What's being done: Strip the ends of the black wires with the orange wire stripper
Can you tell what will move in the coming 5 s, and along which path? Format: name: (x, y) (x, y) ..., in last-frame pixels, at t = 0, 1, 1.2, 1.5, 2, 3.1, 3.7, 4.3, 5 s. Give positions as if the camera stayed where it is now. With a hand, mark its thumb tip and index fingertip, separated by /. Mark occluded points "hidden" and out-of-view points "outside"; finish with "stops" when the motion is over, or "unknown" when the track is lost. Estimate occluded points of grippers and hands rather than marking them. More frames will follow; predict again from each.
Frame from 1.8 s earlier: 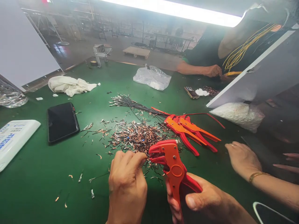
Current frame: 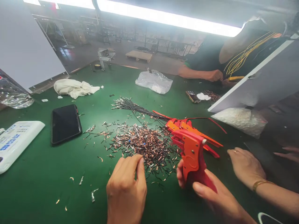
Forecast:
orange and red wire stripper: (192, 159) (165, 186) stops
thin black wire: hidden (166, 172) (165, 172) (167, 172) hidden hidden (137, 181) (133, 165) (129, 144)
left hand: (140, 159)/(143, 160) (154, 172)/(162, 173) (152, 172)/(160, 177) (150, 176)/(159, 186) (146, 168)/(153, 176) (156, 181)/(164, 183) (133, 182)/(138, 175) (131, 156)/(132, 160) (131, 146)/(129, 149)
right hand: (193, 183)/(180, 167) (177, 171)/(173, 169) (177, 172)/(173, 176) (177, 168)/(173, 175) (177, 160)/(173, 156) (178, 164)/(174, 158) (169, 181)/(165, 171) (182, 201)/(173, 174) (188, 203)/(174, 175)

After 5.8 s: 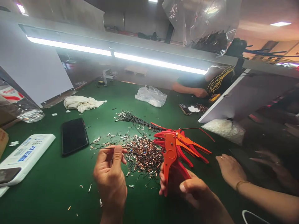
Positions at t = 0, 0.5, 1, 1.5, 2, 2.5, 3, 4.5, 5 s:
orange and red wire stripper: (171, 154) (176, 157) (169, 162) (172, 161) (170, 158) (164, 156) (172, 165) (171, 171) (174, 168)
thin black wire: (122, 147) (152, 152) (154, 157) (160, 162) (158, 161) (152, 159) (139, 150) (145, 155) (145, 158)
left hand: (120, 146)/(119, 150) (144, 157)/(150, 154) (147, 162)/(153, 159) (152, 166)/(161, 166) (152, 164)/(158, 165) (145, 163)/(150, 165) (134, 155)/(137, 153) (137, 158)/(143, 158) (139, 159)/(144, 160)
right hand: (184, 189)/(164, 174) (205, 170)/(193, 163) (187, 203)/(164, 193) (187, 183)/(172, 190) (179, 174)/(173, 185) (169, 173)/(165, 180) (180, 193)/(162, 182) (181, 196)/(167, 200) (178, 194)/(172, 197)

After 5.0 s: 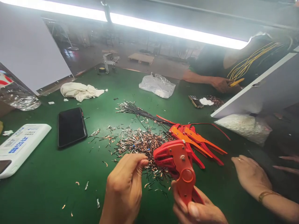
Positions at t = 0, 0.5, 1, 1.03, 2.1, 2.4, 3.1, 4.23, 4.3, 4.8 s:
orange and red wire stripper: (186, 175) (190, 164) (208, 149) (207, 149) (190, 157) (187, 164) (180, 166) (173, 164) (172, 164) (169, 161)
thin black wire: (150, 161) (146, 159) hidden hidden (159, 157) (152, 157) (164, 164) (159, 164) (158, 164) (151, 163)
left hand: (142, 162)/(148, 163) (141, 160)/(145, 163) (157, 170)/(166, 171) (157, 170)/(166, 172) (151, 165)/(159, 158) (146, 163)/(151, 160) (156, 169)/(162, 167) (154, 171)/(160, 172) (152, 172)/(159, 173) (145, 170)/(151, 172)
right hand: (193, 212)/(182, 210) (209, 203)/(176, 184) (192, 170)/(189, 157) (190, 170)/(183, 161) (202, 183)/(194, 145) (204, 198)/(177, 165) (197, 198)/(172, 187) (176, 175)/(169, 186) (175, 174)/(168, 185) (170, 172)/(166, 183)

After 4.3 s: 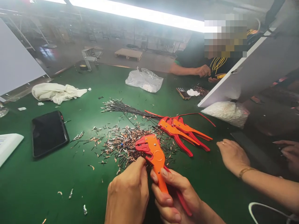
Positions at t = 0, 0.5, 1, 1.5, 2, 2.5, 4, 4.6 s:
orange and red wire stripper: (158, 158) (156, 156) (167, 153) (166, 155) (179, 161) (177, 171) (171, 170) (178, 172)
thin black wire: (146, 160) (140, 160) (150, 166) (149, 164) (130, 155) (132, 157) (138, 160) (136, 159)
left hand: (140, 169)/(147, 168) (133, 168)/(140, 169) (142, 169)/(150, 175) (144, 166)/(147, 171) (125, 159)/(125, 155) (125, 163)/(130, 161) (132, 162)/(135, 164) (132, 162)/(133, 163)
right hand: (161, 168)/(155, 180) (157, 167)/(153, 178) (170, 171)/(157, 162) (171, 181)/(157, 168) (185, 187)/(159, 166) (187, 195)/(158, 178) (179, 189)/(173, 204) (193, 199)/(169, 201)

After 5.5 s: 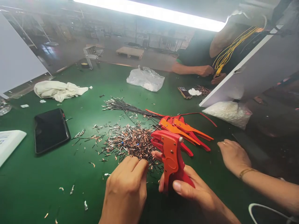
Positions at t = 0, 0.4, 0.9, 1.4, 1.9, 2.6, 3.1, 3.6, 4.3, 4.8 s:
orange and red wire stripper: (172, 162) (167, 163) (175, 150) (175, 153) (184, 150) (170, 157) (169, 159) (164, 158) (160, 158) (173, 152)
thin black wire: (149, 162) (152, 165) (151, 165) (154, 164) (142, 155) (149, 158) (155, 161) (151, 160) (145, 162) (151, 161)
left hand: (141, 167)/(146, 172) (143, 172)/(147, 180) (145, 169)/(147, 177) (149, 171)/(152, 179) (138, 162)/(142, 155) (142, 165)/(148, 161) (147, 168)/(155, 166) (146, 167)/(152, 167) (138, 168)/(146, 172) (144, 165)/(150, 166)
right hand: (173, 186)/(162, 184) (169, 186)/(158, 181) (174, 168)/(159, 152) (177, 176)/(160, 161) (181, 168)/(165, 148) (178, 176)/(162, 183) (173, 168)/(166, 192) (168, 162)/(163, 186) (161, 161)/(159, 182) (171, 169)/(161, 158)

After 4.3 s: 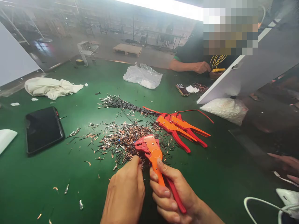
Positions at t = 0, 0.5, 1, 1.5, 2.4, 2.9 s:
orange and red wire stripper: (156, 155) (170, 149) (168, 153) (178, 149) (177, 172) (176, 166)
thin black wire: (142, 159) (147, 159) (150, 160) (136, 151) (134, 153) (140, 155)
left hand: (134, 165)/(142, 169) (140, 162)/(147, 163) (144, 165)/(149, 166) (131, 157)/(134, 154) (127, 160)/(131, 156) (131, 162)/(137, 159)
right hand: (157, 158)/(155, 179) (167, 166)/(157, 155) (166, 172)/(153, 156) (182, 173)/(159, 166) (191, 199)/(166, 199) (183, 184)/(169, 192)

